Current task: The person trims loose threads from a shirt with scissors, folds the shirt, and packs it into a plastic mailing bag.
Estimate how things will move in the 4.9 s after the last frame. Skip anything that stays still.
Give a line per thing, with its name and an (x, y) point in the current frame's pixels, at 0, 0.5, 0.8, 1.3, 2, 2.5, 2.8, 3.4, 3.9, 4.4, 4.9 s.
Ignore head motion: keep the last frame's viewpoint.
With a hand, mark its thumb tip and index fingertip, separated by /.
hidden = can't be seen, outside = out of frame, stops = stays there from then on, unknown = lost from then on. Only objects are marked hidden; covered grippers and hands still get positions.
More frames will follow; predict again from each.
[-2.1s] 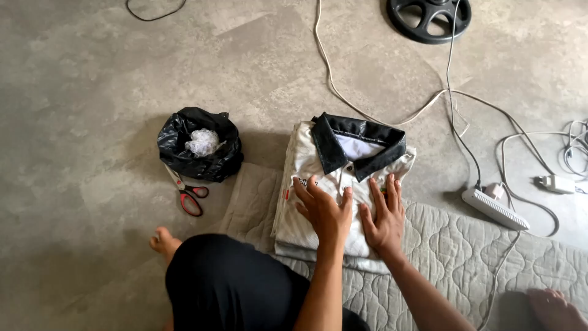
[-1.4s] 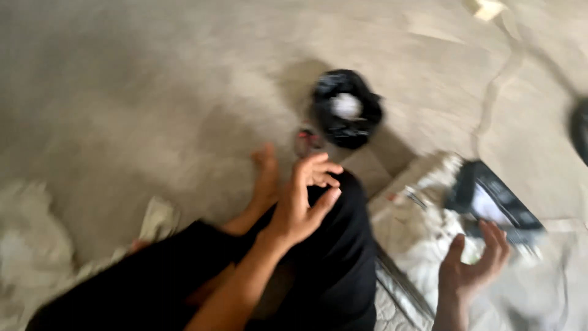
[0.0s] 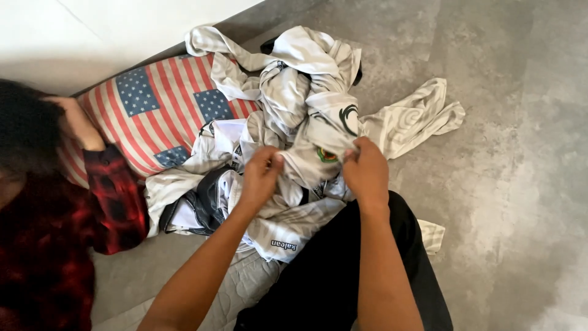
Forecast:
beige polo shirt with round crest: (311, 164) (293, 161) (279, 165) (249, 164) (281, 177) (332, 175) (360, 172) (419, 176) (516, 259) (519, 262) (512, 249)
beige long-sleeve shirt with black print: (331, 110) (335, 110) (338, 112) (361, 120) (336, 101) stops
left hand: (280, 154)/(282, 154) (264, 169)/(252, 142) (237, 184)/(238, 167) (180, 175)/(180, 166) (235, 183)/(260, 184) (268, 205)/(280, 202) (304, 182)/(277, 162) (336, 165)/(331, 169) (472, 205)/(464, 198) (446, 241)/(466, 231) (462, 238)/(464, 236)
right hand: (350, 151)/(354, 145) (345, 147)/(382, 118) (377, 144)/(378, 133) (433, 145)/(461, 120) (307, 174)/(306, 152) (389, 147)/(397, 126) (423, 178)/(428, 155) (500, 204)/(515, 193) outside outside (511, 319)/(529, 314)

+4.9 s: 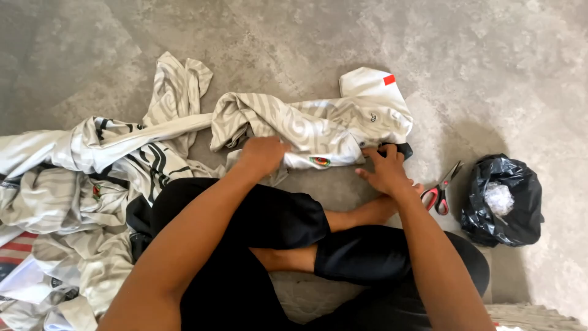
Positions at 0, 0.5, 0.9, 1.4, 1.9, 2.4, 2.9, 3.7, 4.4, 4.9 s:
left hand: (277, 156)/(281, 152) (272, 122)/(271, 116) (278, 139)/(275, 111) (316, 174)/(311, 153) (311, 168)/(311, 153) (352, 179)/(358, 163) (355, 178)/(357, 170) (353, 173)/(359, 170) (354, 181)/(360, 169) (353, 173)/(355, 168)
right hand: (357, 171)/(365, 154) (380, 141)/(380, 142) (368, 168)/(369, 157) (357, 181)/(361, 165) (359, 172)/(359, 169) (356, 176)/(358, 173) (360, 177)/(361, 177) (363, 176)/(361, 180) (359, 180)/(360, 182) (434, 169)/(440, 173)

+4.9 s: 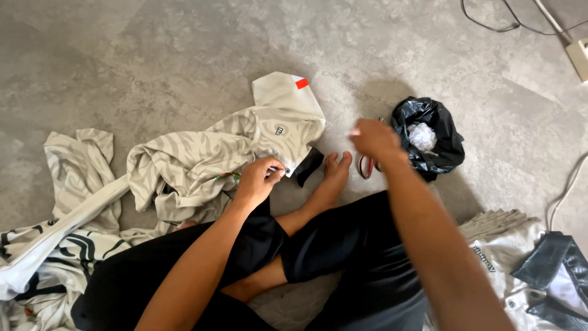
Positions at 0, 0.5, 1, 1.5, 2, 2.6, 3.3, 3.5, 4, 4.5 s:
red and black scissors: (367, 164) (370, 151) (360, 139) (297, 171) (289, 177) (287, 178) (352, 150) (396, 137) (503, 119) (462, 113)
left hand: (283, 172)/(283, 167) (276, 167)/(275, 163) (273, 163)/(273, 161) (259, 158)/(261, 155) (253, 152)/(255, 151) (258, 155)/(257, 153) (293, 153)/(295, 154) (353, 139)/(352, 136) (435, 121)/(432, 123) (376, 136)/(391, 114)
right hand: (351, 137)/(359, 138) (361, 166)/(377, 144) (361, 144)/(366, 140) (311, 190)/(306, 166) (308, 196)/(307, 175) (305, 195)/(303, 174) (357, 144)/(338, 147) (390, 140)/(374, 133) (479, 131)/(453, 119) (444, 125)/(415, 122)

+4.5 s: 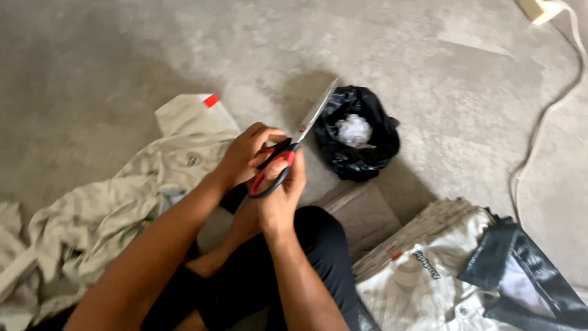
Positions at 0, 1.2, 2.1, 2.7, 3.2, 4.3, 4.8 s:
red and black scissors: (292, 145) (183, 217) (168, 228) (196, 196) (184, 208) (177, 202) (159, 208)
beige polo shirt with round crest: (138, 198) (143, 189) (132, 200) (132, 197) (119, 204) (114, 205) (99, 209)
left hand: (273, 158)/(283, 130) (162, 210)/(161, 197) (150, 227)/(163, 207) (157, 232)/(152, 216) (178, 235)/(148, 215) (162, 231)/(157, 213) (159, 225)/(145, 205)
right hand: (284, 159)/(269, 153) (185, 223)/(181, 203) (151, 247)/(166, 223) (191, 207)/(198, 186) (166, 214)/(180, 204) (153, 223)/(185, 190) (121, 231)/(166, 191)

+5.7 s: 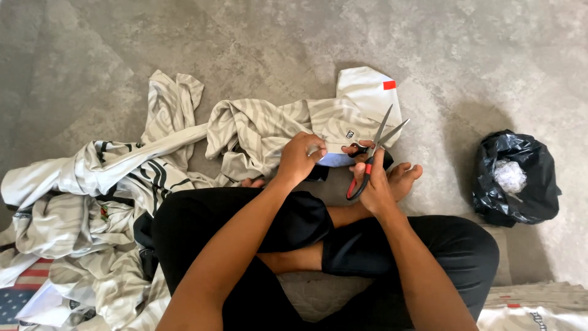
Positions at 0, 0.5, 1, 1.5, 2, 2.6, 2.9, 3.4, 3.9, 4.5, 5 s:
red and black scissors: (372, 154) (337, 180) (334, 180) (335, 178) (340, 176) (481, 179) (555, 223) (554, 218) (492, 174) (389, 151) (368, 151)
left hand: (327, 153)/(324, 149) (318, 145)/(317, 144) (315, 143)/(315, 144) (317, 142)/(317, 145) (311, 144)/(313, 142) (410, 155)/(404, 156) (514, 161)/(514, 160) (536, 163)/(566, 159) (419, 154)/(428, 146) (335, 166)/(335, 139) (321, 164)/(328, 147)
right hand: (356, 157)/(362, 146) (339, 177)/(326, 187) (339, 177)/(324, 194) (341, 175)/(326, 189) (348, 171)/(331, 182) (511, 185)/(473, 162) (576, 229)/(557, 206) (577, 226)/(548, 203) (502, 165)/(481, 162) (364, 157)/(376, 147) (348, 159)/(364, 144)

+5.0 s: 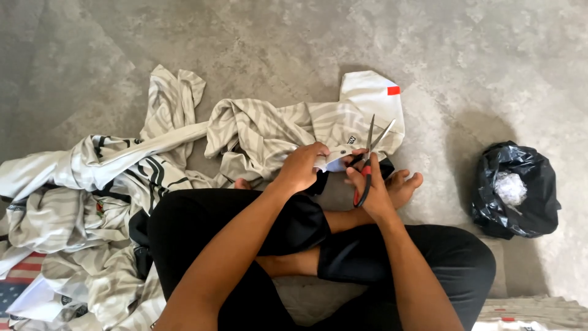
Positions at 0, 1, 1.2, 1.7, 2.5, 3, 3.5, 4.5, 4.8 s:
red and black scissors: (367, 160) (336, 175) (336, 173) (334, 173) (334, 171) (334, 171) (338, 170) (346, 168) (360, 171)
left hand: (319, 169)/(327, 153) (303, 133)/(308, 130) (302, 131)/(309, 134) (306, 131)/(311, 133) (304, 133)/(311, 134) (305, 132)/(312, 134) (306, 133)/(313, 135) (314, 137)/(316, 136) (314, 152)/(317, 137)
right hand: (346, 167)/(363, 152) (344, 194)/(348, 172) (346, 191)/(349, 168) (343, 193)/(348, 174) (343, 191)/(347, 173) (343, 192)/(349, 175) (342, 191)/(352, 173) (350, 185)/(359, 170) (362, 175)/(369, 165)

